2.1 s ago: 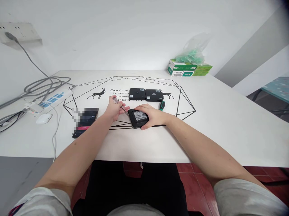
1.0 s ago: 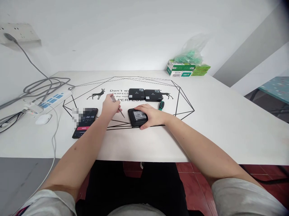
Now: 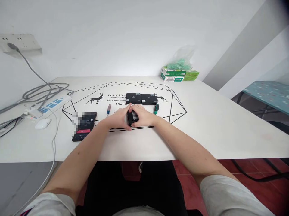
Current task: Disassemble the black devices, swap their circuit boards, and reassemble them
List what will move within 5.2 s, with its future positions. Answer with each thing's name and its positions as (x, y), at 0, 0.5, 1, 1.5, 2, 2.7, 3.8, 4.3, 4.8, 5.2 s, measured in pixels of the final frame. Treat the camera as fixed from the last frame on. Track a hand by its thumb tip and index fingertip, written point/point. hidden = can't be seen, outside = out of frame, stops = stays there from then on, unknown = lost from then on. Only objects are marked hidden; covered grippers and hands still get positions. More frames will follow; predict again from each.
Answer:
black device cover with inner metal plate: (135, 117) (140, 108) (145, 122) (138, 131) stops
green circuit board: hidden (139, 119) (133, 116) (136, 112) (135, 111) (135, 111) (135, 100) (157, 108) (152, 111) (152, 111)
black device case shell: (134, 121) (139, 120) (133, 117) (136, 113) (135, 113) (136, 113) (135, 112) stops
left hand: (131, 129)/(129, 103) (134, 129)/(131, 107) (133, 126)/(131, 109) (132, 119)/(130, 108) (132, 116)/(129, 108) (132, 117)/(129, 102) (125, 104)/(127, 101) (129, 116)/(128, 111) stops
right hand: (133, 126)/(130, 114) (136, 115)/(133, 101) (153, 123)/(145, 110) (146, 144)/(145, 130) (152, 110)/(155, 106) (139, 108)/(136, 106) (137, 94)/(140, 95) (158, 102)/(158, 100) (155, 106)/(155, 106) (150, 105)/(151, 103)

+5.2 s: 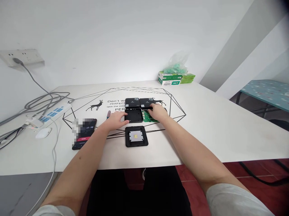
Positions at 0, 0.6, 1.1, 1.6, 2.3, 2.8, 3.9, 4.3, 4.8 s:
green and black screwdriver: hidden (165, 112) hidden hidden (166, 114) (159, 112) (130, 115) stops
left hand: (129, 121)/(128, 116) (129, 121)/(129, 115) (129, 120)/(128, 113) (133, 141)/(131, 127) (131, 141)/(130, 133) (132, 143)/(130, 132) (133, 144)/(133, 131) (131, 141)/(131, 133) (131, 141)/(131, 132)
right hand: (149, 109)/(150, 108) (150, 106)/(149, 108) (147, 113)/(151, 110) (149, 110)/(152, 108) (161, 111)/(164, 107) (156, 112)/(158, 107) (124, 113)/(128, 106) stops

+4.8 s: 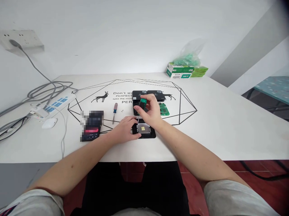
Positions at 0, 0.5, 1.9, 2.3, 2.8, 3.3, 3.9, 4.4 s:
left hand: (140, 135)/(139, 126) (140, 135)/(139, 126) (140, 136)/(139, 125) (140, 135)/(139, 125) (140, 136)/(139, 125) (140, 135)/(140, 125) (141, 135)/(138, 120) (142, 135)/(137, 119)
right hand: (135, 107)/(140, 98) (135, 106)/(141, 97) (141, 104)/(141, 99) (143, 103)/(141, 101) (143, 101)/(142, 100) (141, 104)/(138, 103) (144, 99)/(139, 98) (145, 99)/(142, 99)

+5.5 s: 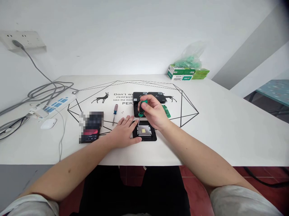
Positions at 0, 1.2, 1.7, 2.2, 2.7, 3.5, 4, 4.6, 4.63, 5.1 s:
green and black screwdriver: (142, 110) (142, 110) (142, 109) (147, 103) (145, 107) (140, 112) (140, 112) (141, 113) (141, 113) (139, 118)
left hand: (142, 138)/(137, 120) (141, 134)/(138, 121) (136, 126)/(138, 126) (132, 119)/(134, 120) (137, 128)/(137, 116) (138, 135)/(141, 126) (137, 133)/(141, 125) (138, 133)/(142, 122) (138, 133)/(142, 122) (138, 134)/(141, 125)
right hand: (141, 104)/(142, 100) (147, 100)/(141, 97) (144, 102)/(141, 95) (145, 100)/(151, 89) (141, 103)/(145, 94) (136, 112)/(137, 103) (136, 111)/(137, 103) (136, 113)/(138, 104) (135, 114)/(138, 105) (142, 109)/(136, 109)

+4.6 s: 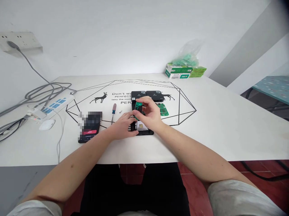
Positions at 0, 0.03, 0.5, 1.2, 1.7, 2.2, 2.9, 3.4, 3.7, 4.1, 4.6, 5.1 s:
right hand: (133, 111)/(135, 103) (133, 112)/(135, 103) (139, 107)/(133, 108) (140, 107)/(138, 105) (141, 102)/(137, 101) (142, 100)/(135, 101) (139, 104)/(136, 103) (142, 100)/(135, 102) (139, 104)/(136, 101) (137, 104)/(135, 101) (135, 105)/(136, 99) (133, 107)/(135, 99)

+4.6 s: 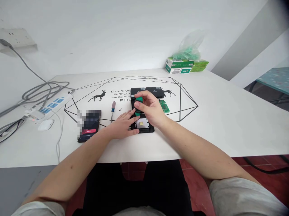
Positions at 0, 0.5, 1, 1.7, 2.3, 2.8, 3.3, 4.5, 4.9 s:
green and black screwdriver: (138, 108) (137, 107) (138, 107) (138, 107) (139, 106) (147, 98) (147, 100) (144, 103) (143, 107)
left hand: (139, 131)/(139, 117) (139, 131)/(140, 117) (139, 131)/(140, 117) (139, 131)/(140, 118) (139, 130)/(140, 118) (126, 114)/(128, 115) (137, 125)/(138, 116) (134, 129)/(135, 122) (134, 128)/(135, 122)
right hand: (134, 103)/(135, 96) (133, 105)/(134, 96) (133, 104)/(134, 96) (135, 105)/(134, 93) (135, 103)/(138, 90) (144, 93)/(150, 84) (142, 93)/(147, 86) (139, 99)/(141, 92) (138, 102)/(141, 97)

